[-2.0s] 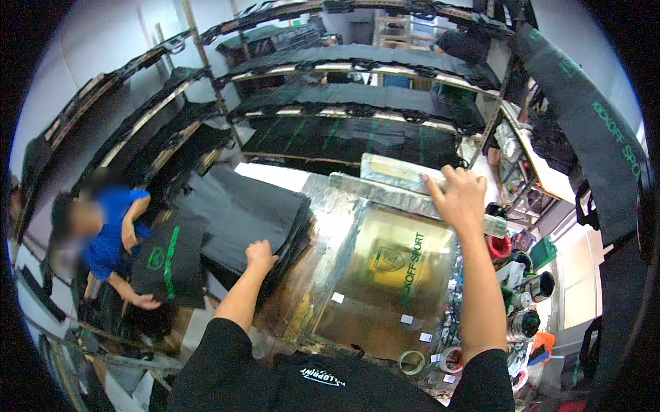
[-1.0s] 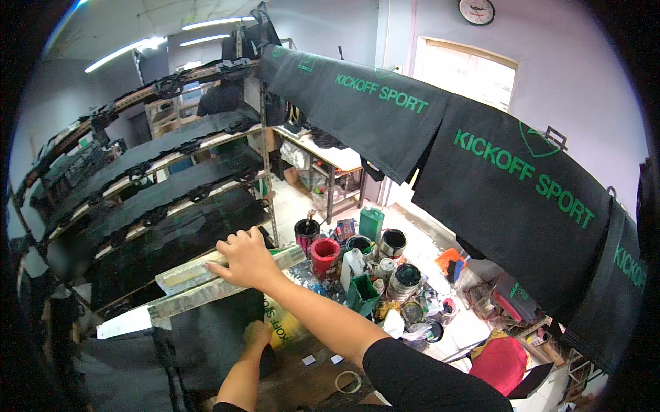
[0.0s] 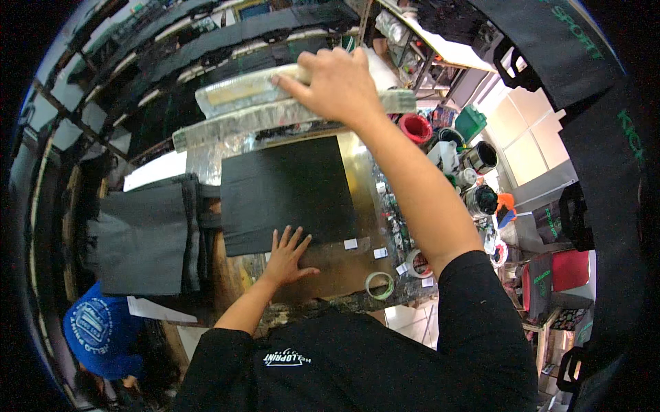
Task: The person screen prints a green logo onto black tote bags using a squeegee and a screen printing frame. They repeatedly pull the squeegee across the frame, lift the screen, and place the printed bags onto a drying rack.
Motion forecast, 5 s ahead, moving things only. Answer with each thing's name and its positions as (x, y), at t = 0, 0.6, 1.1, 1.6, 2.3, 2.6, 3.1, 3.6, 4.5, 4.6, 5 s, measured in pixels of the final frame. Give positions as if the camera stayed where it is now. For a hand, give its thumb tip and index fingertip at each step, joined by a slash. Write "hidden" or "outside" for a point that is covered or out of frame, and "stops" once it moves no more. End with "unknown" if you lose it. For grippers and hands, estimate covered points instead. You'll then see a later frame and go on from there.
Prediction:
wooden screen printing frame: (289, 115) (294, 116) (294, 114) (302, 182) (305, 186) (308, 187) stops
wooden squeegee: (270, 88) (270, 88) (275, 86) (306, 216) (306, 217) (303, 173) (299, 138) (296, 141) (299, 180) (302, 193) (313, 243)
black tote bag: (287, 196) (311, 193) (310, 192) (229, 203) stops
left hand: (318, 272)/(308, 237) (353, 270)/(342, 231) (350, 254)/(330, 219) (221, 256)/(256, 248) (236, 258)/(264, 256) (236, 259)/(266, 261) (244, 263)/(272, 273) (277, 179)/(261, 175) (291, 187)/(274, 182) (294, 201)/(276, 197) (304, 250)/(285, 246)
right hand: (277, 83)/(307, 71) (281, 74)/(311, 68) (286, 84)/(314, 68) (337, 221)/(330, 199) (334, 220)/(325, 204) (326, 177)/(319, 160) (319, 142)/(312, 120) (319, 140)/(311, 131) (328, 182)/(321, 171) (331, 192)/(325, 185) (346, 243)/(338, 235)

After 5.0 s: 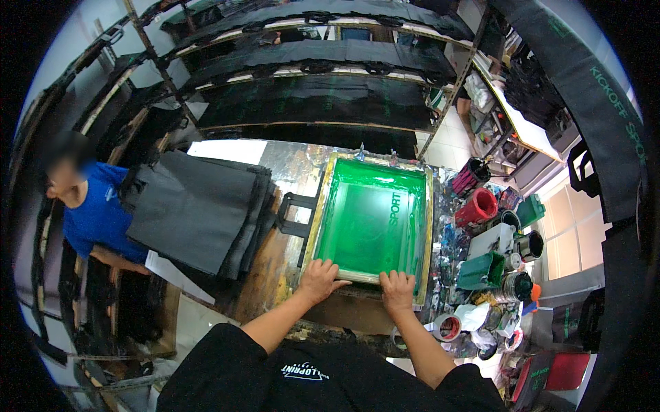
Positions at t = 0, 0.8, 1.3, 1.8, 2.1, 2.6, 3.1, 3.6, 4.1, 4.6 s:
wooden screen printing frame: (372, 227) (371, 228) (376, 214) (391, 176) (389, 169) (385, 163) (387, 169) (389, 168) (390, 166) (382, 167)
wooden squeegee: (358, 277) (362, 285) (368, 260) (394, 148) (392, 135) (386, 136) (389, 140) (384, 140) (390, 139) (384, 139)
black tote bag: (296, 214) (296, 214) (296, 214) (296, 214) (373, 230) (367, 220) (235, 193) (120, 270) stops
left hand: (348, 281)/(332, 270) (308, 295)/(299, 265) (310, 268)/(290, 238) (321, 244)/(290, 224) (318, 266)/(298, 250) (309, 209)/(304, 201) (159, 203)/(156, 194) (158, 262)/(162, 269) (240, 245)/(229, 243) (218, 230)/(218, 231)
right hand: (387, 287)/(384, 277) (380, 301)/(378, 283) (384, 273)/(397, 251) (404, 150)/(429, 150) (405, 138)/(432, 141) (401, 133)/(426, 138) (406, 140)/(430, 144) (401, 142)/(427, 147) stops

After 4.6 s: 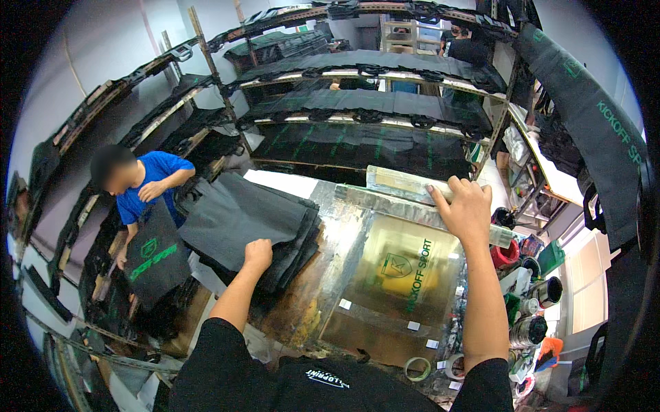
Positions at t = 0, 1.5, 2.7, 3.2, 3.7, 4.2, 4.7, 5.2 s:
wooden screen printing frame: (418, 212) (428, 207) (416, 231) (406, 261) (405, 262) (406, 269) stops
wooden squeegee: (419, 186) (424, 182) (416, 205) (399, 287) (394, 300) (412, 234) (414, 218) (412, 221)
black tote bag: (239, 221) (398, 267) (338, 244) stops
left hand: (267, 249)/(266, 250) (398, 340)/(405, 306) (383, 278)/(384, 260) (326, 290)/(348, 301) (329, 295)/(343, 305) (326, 301)/(340, 314) (346, 304)/(337, 333) (405, 221)/(392, 214)
right hand: (431, 190)/(452, 194) (432, 181)/(455, 182) (427, 209)/(450, 207) (417, 304)/(422, 284) (411, 318)/(415, 298) (426, 248)/(429, 228) (429, 229)/(432, 212) (429, 237)/(429, 220)

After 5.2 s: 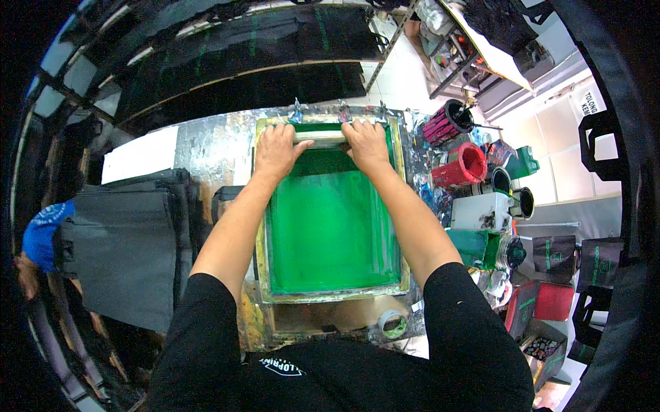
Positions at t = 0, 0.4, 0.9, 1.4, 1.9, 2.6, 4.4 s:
wooden screen printing frame: (330, 206) (330, 206) (330, 206) (330, 206) (334, 210) (345, 158) (334, 134)
wooden squeegee: (321, 137) (324, 188) (330, 273) (334, 276) (337, 287) (355, 152) (342, 134)
black tote bag: (225, 201) (225, 201) (225, 201) (225, 201) (225, 201) (328, 210) (34, 127)
left hand: (310, 142)/(289, 136) (312, 196)/(290, 189) (318, 280)/(297, 274) (284, 293)/(258, 270) (277, 301)/(248, 275) (278, 262)/(244, 248) (164, 294)/(143, 280)
right hand: (350, 150)/(345, 129) (355, 189)/(349, 178) (359, 271)/(355, 265) (354, 292)/(353, 276) (353, 302)/(365, 280) (381, 158)/(425, 142) (398, 139)/(436, 134)

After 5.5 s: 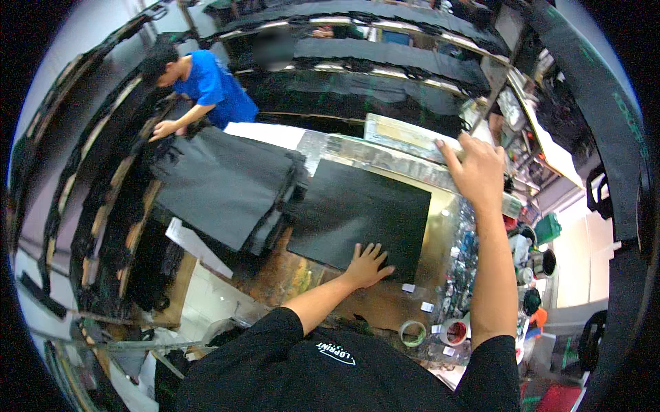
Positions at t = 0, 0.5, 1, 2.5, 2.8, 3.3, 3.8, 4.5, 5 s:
wooden screen printing frame: (423, 170) (426, 173) (425, 173) (397, 221) stops
wooden squeegee: (423, 141) (424, 144) (425, 145) (394, 247) (384, 268) (400, 197) (406, 172) (402, 183) (388, 237)
black tote bag: (361, 219) (367, 225) (393, 229) (327, 197) stops
left hand: (389, 269)/(383, 249) (373, 300)/(374, 264) (399, 304)/(402, 267) (314, 250)/(335, 260) (316, 252)/(338, 266) (316, 258)/(336, 273) (338, 264)/(329, 284) (393, 182)/(379, 173) (376, 239)/(362, 228)
right hand: (441, 145)/(465, 154) (436, 143)/(460, 149) (437, 143)/(460, 149) (412, 267)/(419, 245) (405, 283)/(409, 264) (418, 212)/(420, 193) (423, 183)/(426, 165) (423, 195)/(422, 183) (412, 245)/(410, 240)

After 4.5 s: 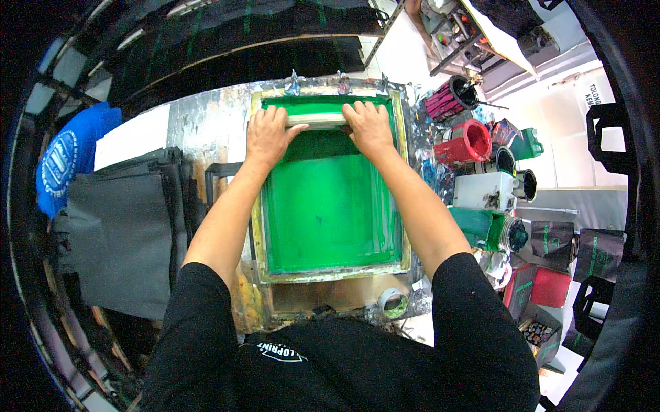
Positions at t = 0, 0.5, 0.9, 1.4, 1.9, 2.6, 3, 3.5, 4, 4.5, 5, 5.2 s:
wooden screen printing frame: (330, 183) (330, 183) (330, 183) (333, 180) (348, 183) (352, 133) (343, 129) (345, 133) (322, 127) (334, 122) (326, 123) (342, 125)
wooden squeegee: (319, 121) (324, 204) (323, 252) (329, 255) (345, 266) (356, 109) (351, 107) (350, 104) (353, 99) (343, 94) (349, 97) (342, 99)
black tote bag: (220, 180) (220, 180) (220, 180) (220, 180) (220, 180) (332, 185) (332, 191) (169, 209) hidden hidden hidden hidden
black tote bag: (119, 242) (119, 242) (119, 242) (119, 242) (119, 242) (119, 242) (119, 242) (119, 242) (119, 242) (115, 250) (139, 239) (217, 218)
left hand: (304, 126)/(281, 120) (309, 214)/(287, 208) (311, 259)/(289, 252) (270, 271)/(250, 250) (252, 271)/(223, 246) (269, 237)/(241, 231) (259, 215)/(248, 211) (82, 236)/(77, 225) (141, 277)/(119, 274) (164, 282)/(144, 267) (175, 264)/(172, 250) (292, 235)/(277, 217)
right hand: (353, 126)/(347, 111) (359, 203)/(354, 197) (358, 249)/(354, 242) (347, 266)/(349, 249) (347, 275)/(369, 248) (380, 112)/(431, 93) (384, 99)/(430, 87) (392, 104)/(441, 100) (404, 101)/(452, 101) (408, 96)/(457, 105) (398, 102)/(450, 104) (395, 103)/(447, 102)

